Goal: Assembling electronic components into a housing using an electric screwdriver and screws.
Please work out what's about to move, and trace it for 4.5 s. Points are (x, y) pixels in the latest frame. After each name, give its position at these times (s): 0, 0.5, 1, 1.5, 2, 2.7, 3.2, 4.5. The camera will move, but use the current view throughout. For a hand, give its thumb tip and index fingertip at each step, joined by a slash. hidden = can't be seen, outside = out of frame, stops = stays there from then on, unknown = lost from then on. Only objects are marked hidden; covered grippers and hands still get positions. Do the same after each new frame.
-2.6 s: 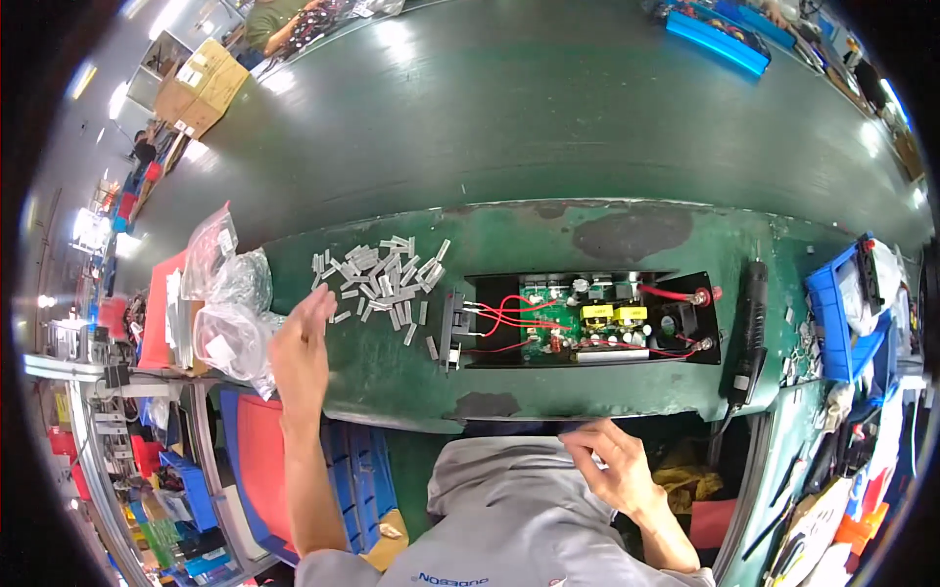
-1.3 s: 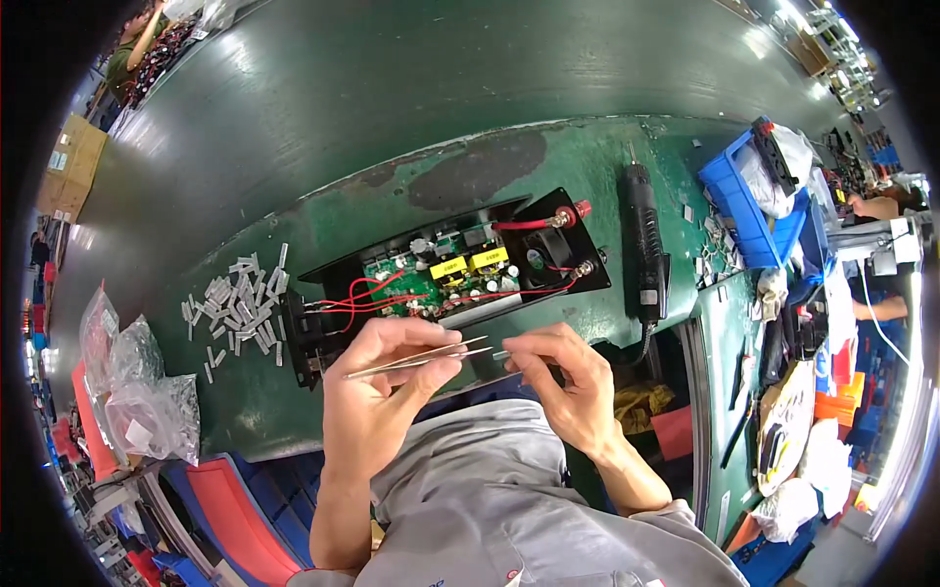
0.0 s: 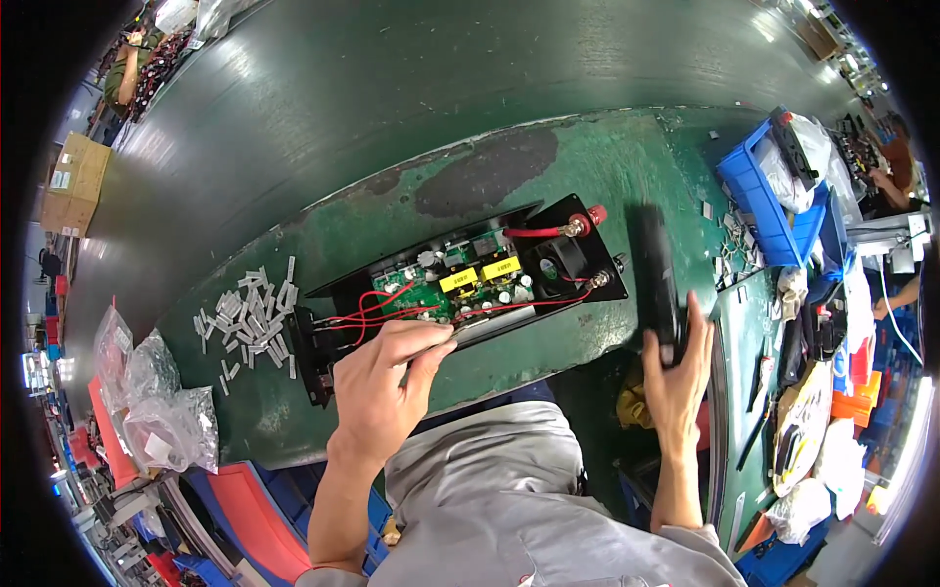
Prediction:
black electric screwdriver: (658, 282) (563, 422) (552, 415) (553, 423) (554, 432) stops
metal tweezers: (423, 351) (461, 332) (458, 324) (463, 342) (452, 369) (448, 376) stops
left hand: (437, 343)/(432, 332) (477, 331)/(471, 318) (477, 322)/(469, 313) (474, 332)/(476, 315) (477, 350)/(477, 322) stops
right hand: (652, 336)/(687, 296) (546, 476)/(562, 434) (580, 454)/(559, 428) (594, 446)/(540, 456) (606, 443)/(531, 470) (603, 450)/(530, 469) (604, 445)/(534, 469) (610, 449)/(535, 477)

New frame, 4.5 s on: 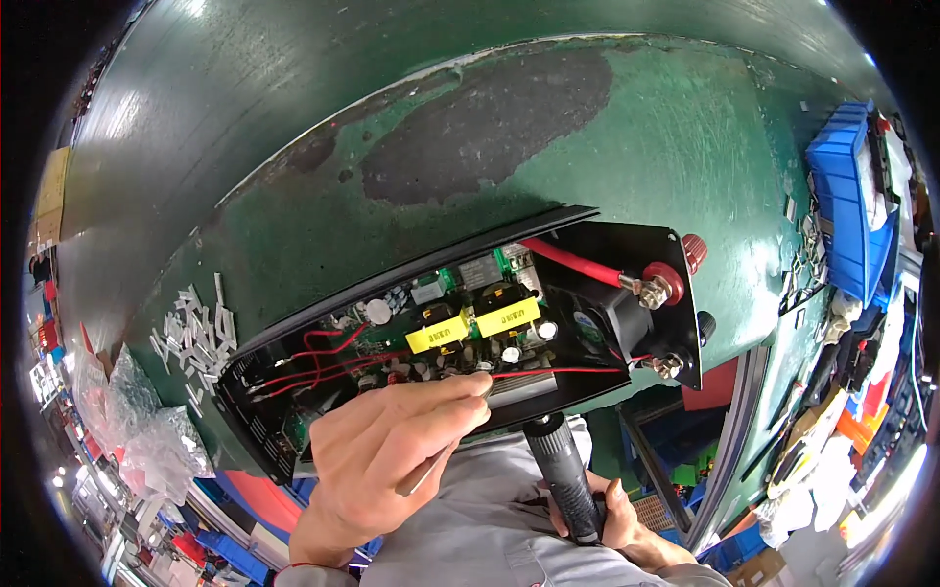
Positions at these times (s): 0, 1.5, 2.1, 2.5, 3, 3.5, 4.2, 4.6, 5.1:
black electric screwdriver: (562, 475) (562, 469) (554, 461) (556, 467) (553, 469) (547, 474) (624, 455) (757, 282) (747, 230)
metal tweezers: (427, 467) (441, 440) (499, 409) (506, 422) (527, 410) (528, 414) hidden hidden (205, 440)
left hand: (462, 411)/(468, 401) (447, 433)/(454, 418) (526, 419)/(505, 361) (491, 422)/(494, 373) (491, 412)/(496, 368) (502, 434)/(495, 391) (465, 461)/(462, 414) (239, 486)/(236, 473) (202, 433)/(191, 425)
right hand: (619, 482)/(535, 484) (563, 509)/(550, 483) (556, 504)/(545, 484) (557, 507)/(549, 486) (566, 504)/(546, 488) (580, 490)/(529, 480) (639, 476)/(602, 466) (732, 370)/(760, 320) (762, 344)/(776, 310)

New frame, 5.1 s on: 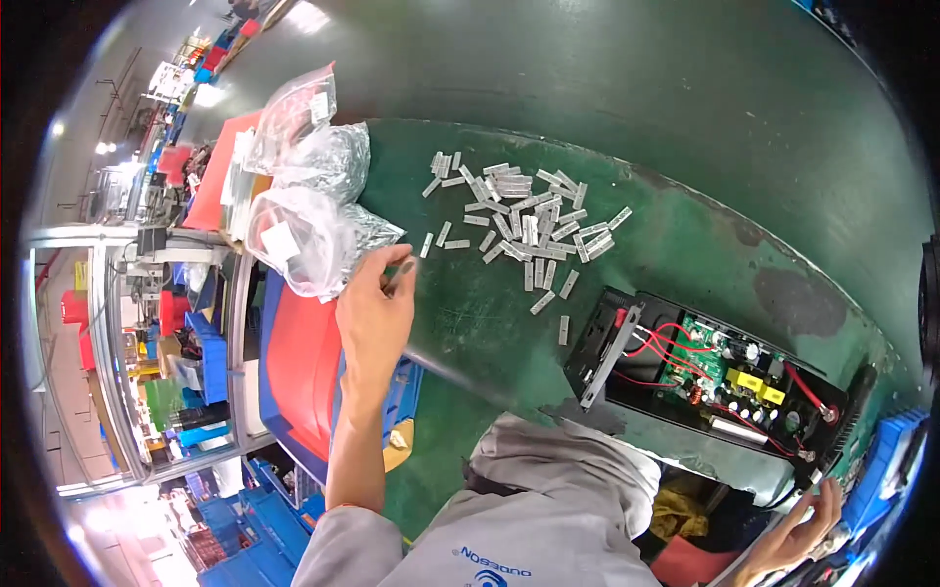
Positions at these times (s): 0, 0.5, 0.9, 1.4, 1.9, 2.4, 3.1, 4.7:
black electric screwdriver: (848, 418) (848, 418) (848, 418) (848, 418) (848, 418) (848, 418) (848, 418) (668, 495)
metal tweezers: (397, 274) (469, 239) (515, 280) (591, 349) (672, 430) (690, 426) (681, 423) (688, 387)
small metal clamp piece: hidden hidden hidden hidden hidden (714, 469) (709, 420) hidden
left hand: (404, 268)/(397, 251) (485, 239)/(475, 231) (500, 286)/(500, 279) (651, 470)/(666, 437) (671, 423)/(686, 397) (693, 447)/(700, 415) (683, 418)/(698, 414) (696, 395)/(704, 390)
right hand: (813, 496)/(828, 480) (781, 516)/(794, 503) (714, 504)/(724, 497) (670, 502)/(690, 491) (689, 472)/(703, 453) (717, 473)/(727, 456) (780, 493)/(794, 487) (640, 529)/(649, 504)

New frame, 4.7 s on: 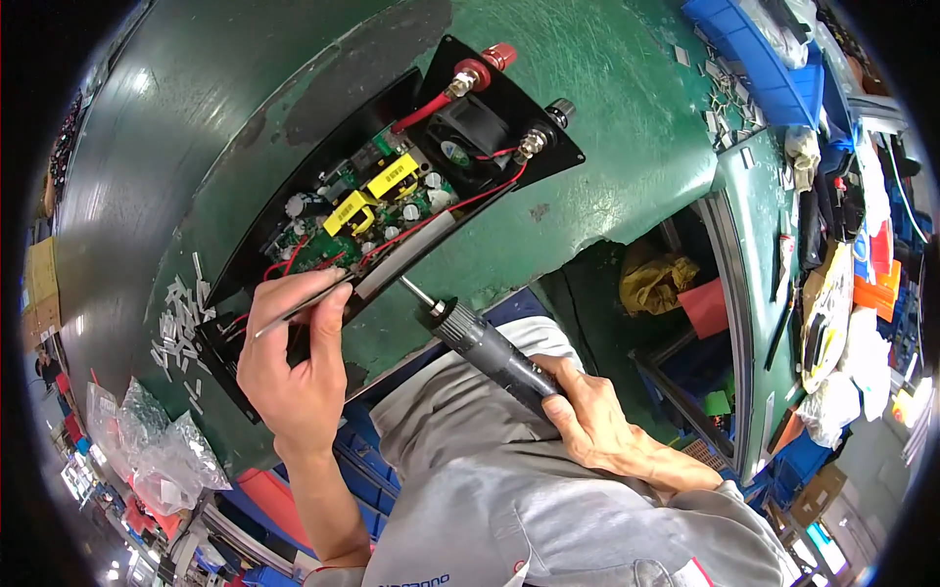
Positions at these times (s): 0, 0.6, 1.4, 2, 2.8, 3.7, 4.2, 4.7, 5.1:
black inverter housing with circuit board: (374, 217) (374, 217) (374, 217) (376, 236) (379, 244) (386, 244) (336, 211) (368, 216) (347, 205)
black electric screwdriver: (496, 358) (505, 378) (505, 381) (511, 389) (498, 386) (499, 385) (573, 355) (638, 146) (601, 43)
metal tweezers: (301, 307) (339, 333) (321, 357) (401, 342) (413, 342) (419, 350) hidden hidden hidden
left hand: (336, 289)/(318, 286) (356, 307)/(340, 294) (341, 338)/(353, 316) (394, 349)/(372, 289) (386, 363)/(376, 288) (386, 355)/(380, 280) (311, 255)/(285, 224) (283, 206)/(274, 221) (277, 203)/(270, 228)
right hand: (540, 399)/(530, 364) (566, 379)/(516, 417) (544, 434)/(521, 417) (536, 444)/(533, 423) (567, 401)/(525, 430) (555, 380)/(499, 443) (633, 383)/(574, 364) (639, 218)/(649, 169) (590, 245)/(587, 217)

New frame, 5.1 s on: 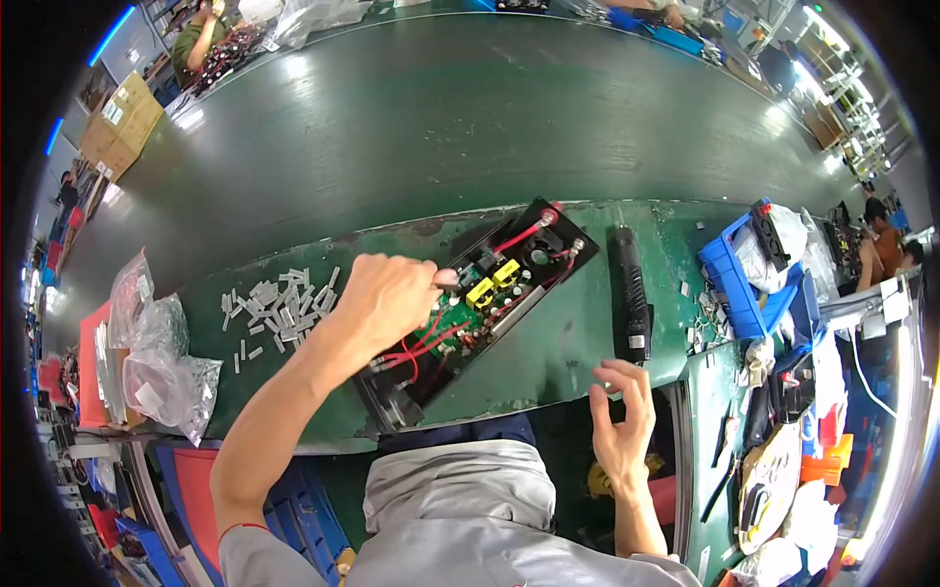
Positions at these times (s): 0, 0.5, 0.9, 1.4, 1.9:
black inverter housing with circuit board: (473, 313) (523, 358) (524, 364) (499, 337) (501, 330)
metal tweezers: hidden hidden (480, 353) (474, 380) hidden
left hand: (434, 284)/(413, 295) (478, 359)/(460, 365) (470, 364)/(478, 331) (475, 388)/(453, 381) (340, 391)/(376, 364)
right hand: (594, 390)/(598, 372) (567, 434)/(556, 429) (554, 463)/(527, 465) (630, 359)/(618, 342) (626, 391)/(635, 366)

